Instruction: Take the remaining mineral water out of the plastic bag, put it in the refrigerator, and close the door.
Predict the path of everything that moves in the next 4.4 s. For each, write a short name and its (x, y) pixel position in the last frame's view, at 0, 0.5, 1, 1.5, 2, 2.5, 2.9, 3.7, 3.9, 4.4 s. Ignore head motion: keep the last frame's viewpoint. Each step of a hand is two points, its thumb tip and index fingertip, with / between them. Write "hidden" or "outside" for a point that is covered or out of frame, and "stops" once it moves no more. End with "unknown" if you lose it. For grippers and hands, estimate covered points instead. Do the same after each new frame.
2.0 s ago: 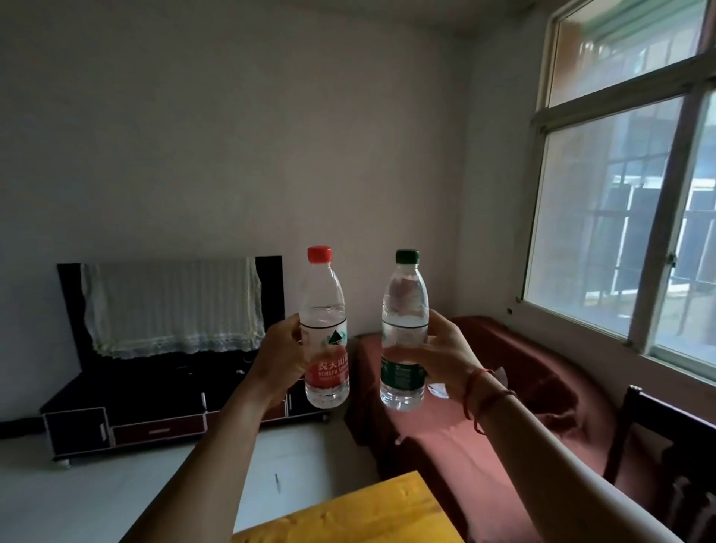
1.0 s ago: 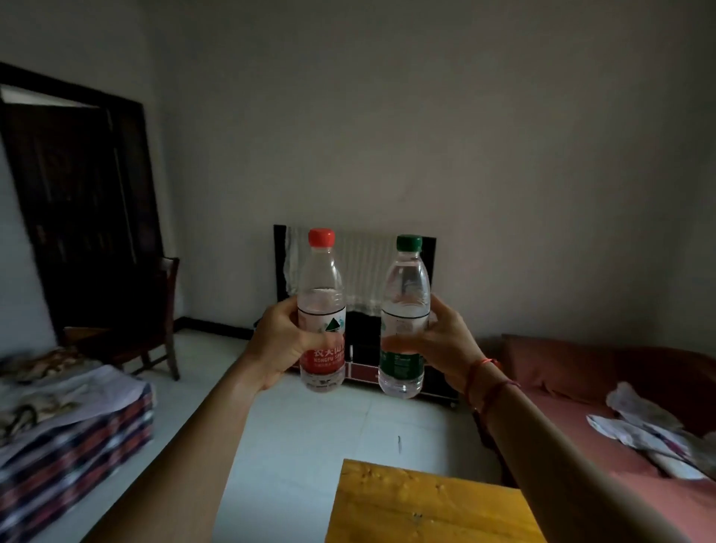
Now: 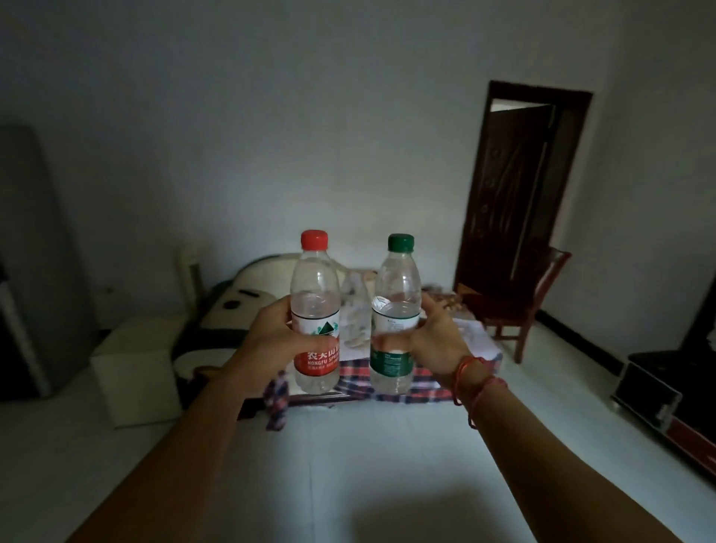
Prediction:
red-capped water bottle with red label: (315, 313) (112, 363) outside outside outside outside outside outside outside outside
green-capped water bottle with green label: (395, 316) (225, 332) (14, 378) outside outside outside outside outside outside outside
left hand: (336, 346)/(329, 309) (153, 397)/(130, 352) outside outside outside outside outside outside outside outside
right hand: (377, 347)/(389, 303) (207, 367)/(211, 321) outside/(4, 375) outside outside outside outside outside outside outside

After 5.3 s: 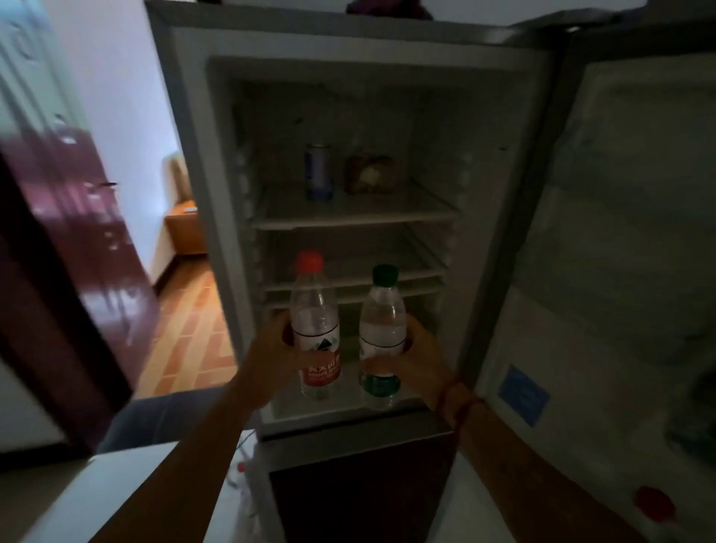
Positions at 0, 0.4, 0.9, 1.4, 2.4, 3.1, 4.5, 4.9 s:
red-capped water bottle with red label: (315, 327) (404, 321) (505, 384) (507, 381) (508, 409) (508, 419) stops
green-capped water bottle with green label: (381, 337) (468, 364) (592, 473) (578, 458) (551, 467) (559, 474) (553, 472) (553, 472)
left hand: (330, 357)/(321, 320) (411, 356)/(414, 319) (501, 429)/(517, 376) (506, 420)/(519, 376) (508, 443)/(520, 401) (508, 451)/(520, 409) (514, 441)/(515, 384) (515, 456)/(509, 395)
right hand: (363, 365)/(377, 321) (433, 382)/(468, 347) (532, 465)/(601, 457) (524, 449)/(584, 442) (516, 459)/(558, 462) (524, 463)/(559, 473) (572, 498)/(650, 477) (568, 508)/(645, 476)

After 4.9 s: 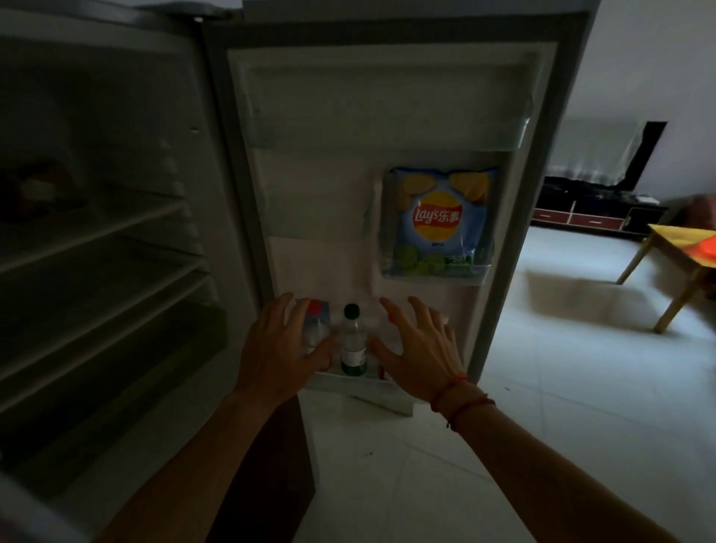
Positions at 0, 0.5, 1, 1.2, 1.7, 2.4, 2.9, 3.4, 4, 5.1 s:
dark red upper refrigerator door: (386, 213) (386, 213) (386, 213) (386, 213) (386, 213) (386, 213) (351, 208) (357, 217) (355, 259) (180, 263)
left hand: (332, 336)/(309, 307) (324, 365)/(290, 334) (329, 459)/(274, 401) (353, 449)/(295, 392) (525, 343)/(470, 297) (589, 235)/(587, 194) (550, 215)/(555, 177) (550, 247)/(559, 204) (539, 355)/(525, 291) outside
right hand: (368, 338)/(385, 296) (377, 364)/(386, 317) (392, 422)/(397, 358) (413, 412)/(419, 347) (539, 338)/(549, 292) (531, 264)/(544, 244) (505, 245)/(527, 221) (517, 274)/(539, 240) (494, 387)/(481, 324) (45, 505)/(64, 373)

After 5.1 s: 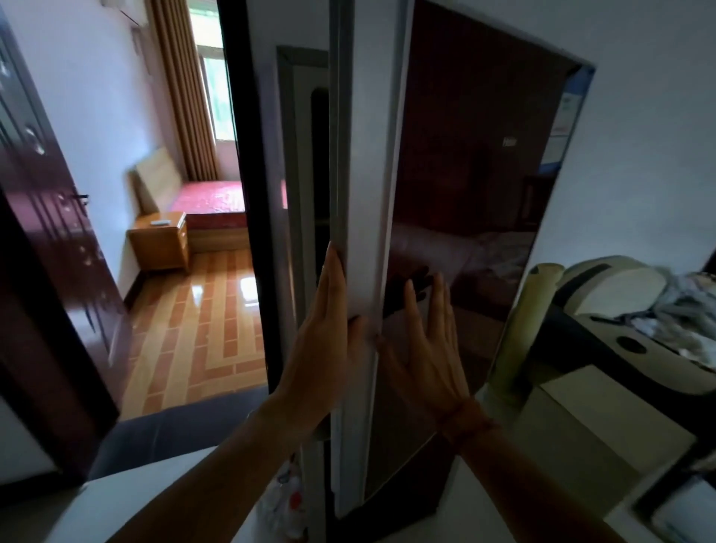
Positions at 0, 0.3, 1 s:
dark red upper refrigerator door: (453, 252) (444, 233) (433, 232)
left hand: (369, 314)/(332, 245) (329, 285)/(295, 230) (303, 253)/(275, 207)
right hand: (373, 339)/(410, 280) (354, 310)/(376, 258) (335, 297)/(347, 240)

